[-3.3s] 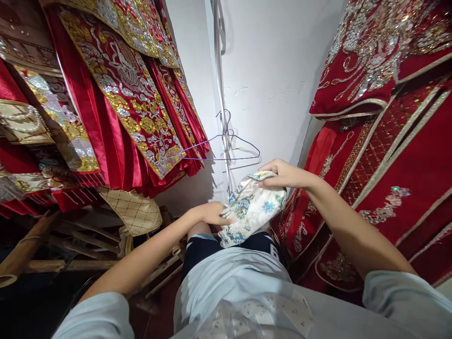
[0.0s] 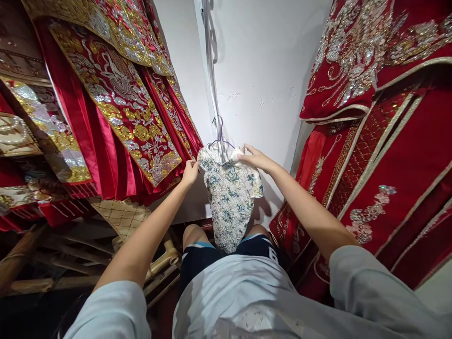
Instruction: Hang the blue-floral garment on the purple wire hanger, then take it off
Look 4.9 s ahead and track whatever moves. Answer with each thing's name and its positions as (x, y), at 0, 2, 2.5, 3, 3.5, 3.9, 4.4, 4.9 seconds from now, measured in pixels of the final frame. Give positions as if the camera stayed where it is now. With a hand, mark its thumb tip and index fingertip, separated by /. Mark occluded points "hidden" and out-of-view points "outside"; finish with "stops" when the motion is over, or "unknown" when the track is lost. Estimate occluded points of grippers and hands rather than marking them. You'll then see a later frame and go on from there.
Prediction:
blue-floral white garment: (230, 193) (221, 199) (217, 196) (217, 197) (220, 189) (221, 189) stops
right hand: (237, 161)/(238, 156) (240, 186)/(239, 193) (226, 200)/(235, 205) (227, 203)/(231, 208) (232, 205)/(236, 207) (230, 205)/(233, 208) (228, 177)/(229, 183) (226, 208)/(234, 209)

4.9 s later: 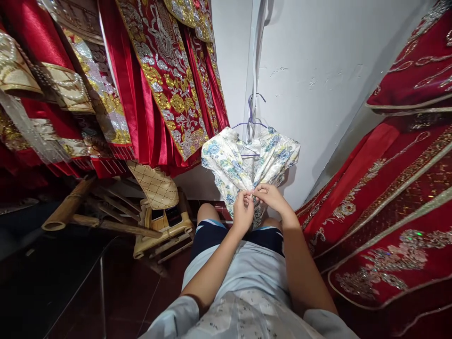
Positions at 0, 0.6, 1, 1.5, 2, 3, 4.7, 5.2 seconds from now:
blue-floral white garment: (249, 173) (249, 172) (249, 171) (249, 172) (249, 172) (247, 171) (253, 193) (266, 220)
left hand: (252, 198)/(253, 196) (253, 199)/(254, 197) (253, 199)/(254, 198) (251, 201)/(252, 198) (252, 201)/(252, 198) (251, 203)/(253, 204) (239, 165)/(241, 169) (297, 189)/(299, 186)
right hand: (248, 192)/(255, 195) (251, 188)/(256, 192) (252, 189)/(252, 186) (253, 188)/(255, 187) (250, 186)/(259, 195) unknown

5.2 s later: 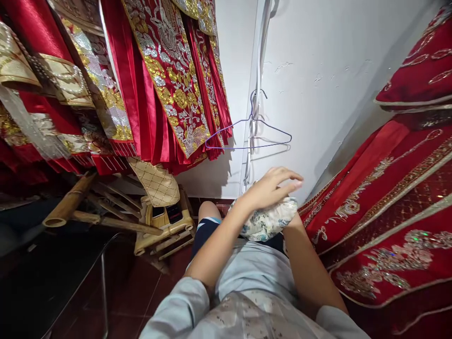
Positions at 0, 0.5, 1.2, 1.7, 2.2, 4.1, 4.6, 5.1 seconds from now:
blue-floral white garment: (268, 218) (277, 220) (234, 180) (240, 174) (241, 183) (254, 165) (204, 200) (244, 170)
purple wire hanger: (249, 133) (249, 133) (249, 133) (249, 133) (249, 133) (254, 100) (217, 148) (267, 119)
left hand: (301, 187)/(303, 184) (262, 208)/(251, 217) (210, 151)/(209, 155) unknown
right hand: (261, 184)/(254, 189) (291, 217)/(276, 212) (266, 149)/(262, 150) (264, 152)/(270, 157) unknown

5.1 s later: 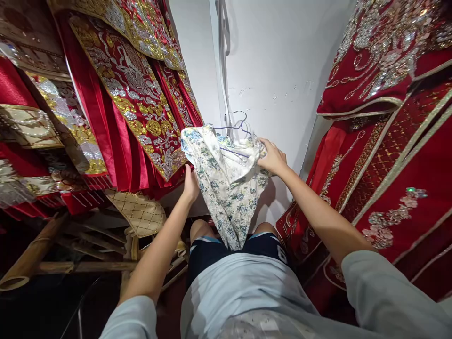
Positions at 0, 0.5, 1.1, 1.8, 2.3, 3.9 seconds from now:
blue-floral white garment: (227, 184) (229, 180) (231, 187) (229, 188) (231, 189) (240, 190)
right hand: (252, 158)/(258, 139) (252, 153)/(253, 133) (235, 195)/(244, 203) (239, 207)/(241, 213) (241, 181)/(241, 188) (242, 198)/(248, 201)

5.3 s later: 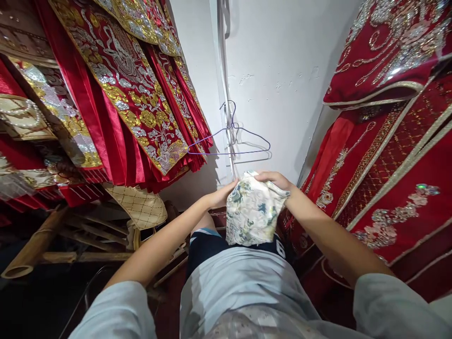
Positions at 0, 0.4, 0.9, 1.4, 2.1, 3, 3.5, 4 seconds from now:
blue-floral white garment: (253, 209) (239, 202) (230, 198) (223, 195) (231, 190) (236, 188) (239, 181) (240, 180)
purple wire hanger: (230, 140) (230, 140) (230, 140) (230, 140) (230, 140) (237, 136) (235, 131) (239, 134)
left hand: (241, 177)/(254, 194) (217, 187)/(213, 184) (219, 198)/(212, 195) (195, 182)/(186, 183) (190, 158)/(188, 160) (211, 140)/(209, 147) (202, 138)/(198, 146) (198, 151)/(196, 156)
right hand: (251, 180)/(250, 184) (257, 187)/(252, 181) (240, 156)/(239, 156) (246, 160)/(239, 157) (260, 160)/(257, 161) (268, 148)/(269, 140) (264, 137)/(264, 150) (290, 130)/(266, 146)

